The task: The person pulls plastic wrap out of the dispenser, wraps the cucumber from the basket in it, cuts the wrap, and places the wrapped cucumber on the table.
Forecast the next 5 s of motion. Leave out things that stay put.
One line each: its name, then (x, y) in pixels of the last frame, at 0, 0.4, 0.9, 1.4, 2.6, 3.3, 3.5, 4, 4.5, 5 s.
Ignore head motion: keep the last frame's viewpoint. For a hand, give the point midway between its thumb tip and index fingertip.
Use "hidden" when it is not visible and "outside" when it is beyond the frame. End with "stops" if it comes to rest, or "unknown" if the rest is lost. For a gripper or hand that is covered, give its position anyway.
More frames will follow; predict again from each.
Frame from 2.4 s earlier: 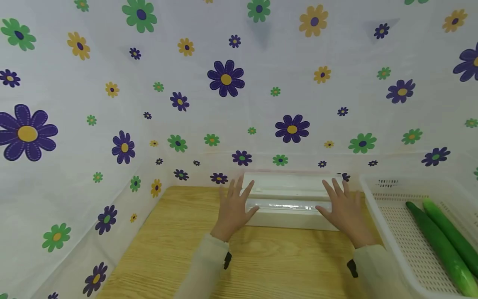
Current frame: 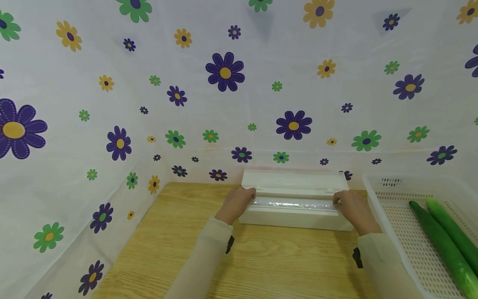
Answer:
left hand: (246, 195) (250, 198) (253, 196) (253, 199) (254, 196) (272, 195) (270, 194) (271, 191) (265, 197) (258, 191)
right hand: (321, 201) (321, 200) (321, 199) (302, 201) (304, 200) (306, 196) (305, 197) (314, 197) stops

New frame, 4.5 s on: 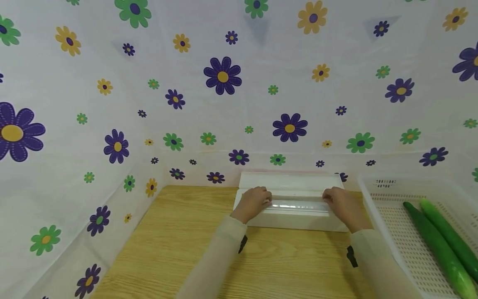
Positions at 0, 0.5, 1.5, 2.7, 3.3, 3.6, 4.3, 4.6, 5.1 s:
clear plastic wrap: (294, 204) (293, 202) (290, 202) (290, 196) (290, 194) (290, 192) (291, 188) (292, 188) (292, 183)
left hand: (262, 199) (256, 193) (245, 197) (241, 186) (239, 182) (238, 180) (237, 174) (236, 170) (235, 165)
right hand: (311, 196) (312, 197) (318, 196) (320, 189) (322, 184) (324, 182) (326, 175) (328, 172) (329, 165)

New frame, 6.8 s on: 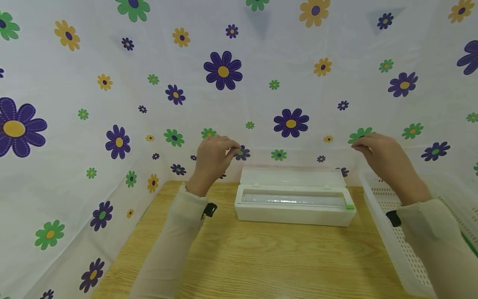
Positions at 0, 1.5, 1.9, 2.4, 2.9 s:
clear plastic wrap: (295, 172) (298, 212) (297, 230) (296, 241) (295, 242)
left hand: (232, 149) (226, 221) (228, 250) (230, 268) (233, 270)
right hand: (340, 147) (351, 224) (346, 257) (339, 277) (339, 280)

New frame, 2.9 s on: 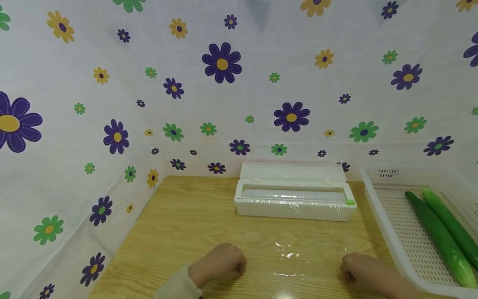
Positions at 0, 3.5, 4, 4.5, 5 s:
dark green cucumber: (441, 235) hidden hidden (451, 194) (420, 186)
left hand: (233, 265) (262, 266) stops

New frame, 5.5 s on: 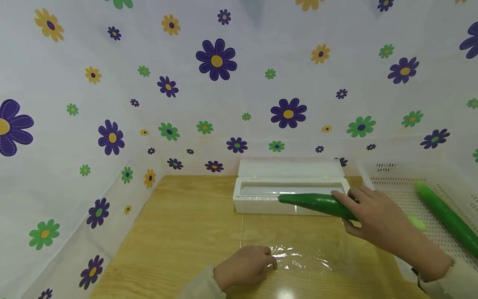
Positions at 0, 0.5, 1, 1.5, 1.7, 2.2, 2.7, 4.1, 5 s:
dark green cucumber: (351, 208) (314, 241) (304, 249) stops
left hand: (262, 261) (261, 263) (260, 266) (258, 262) (262, 247) (263, 245) (262, 245) (238, 247) (247, 236)
right hand: (322, 203) (294, 233) (285, 243) (283, 245) (283, 246) (297, 247) (306, 245) stops

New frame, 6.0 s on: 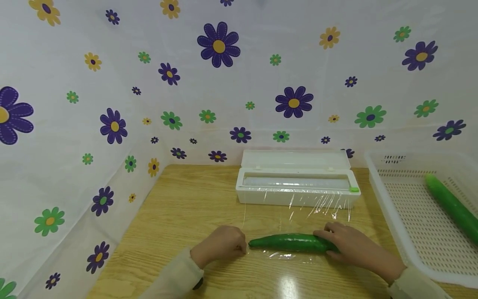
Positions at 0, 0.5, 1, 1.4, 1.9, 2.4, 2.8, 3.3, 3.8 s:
left hand: (237, 247) (244, 234) (248, 231) (246, 234) (247, 238) (248, 234) stops
right hand: (308, 237) (308, 237) (307, 237) (307, 237) (307, 236) (316, 237) (333, 252) (336, 251) (332, 250)

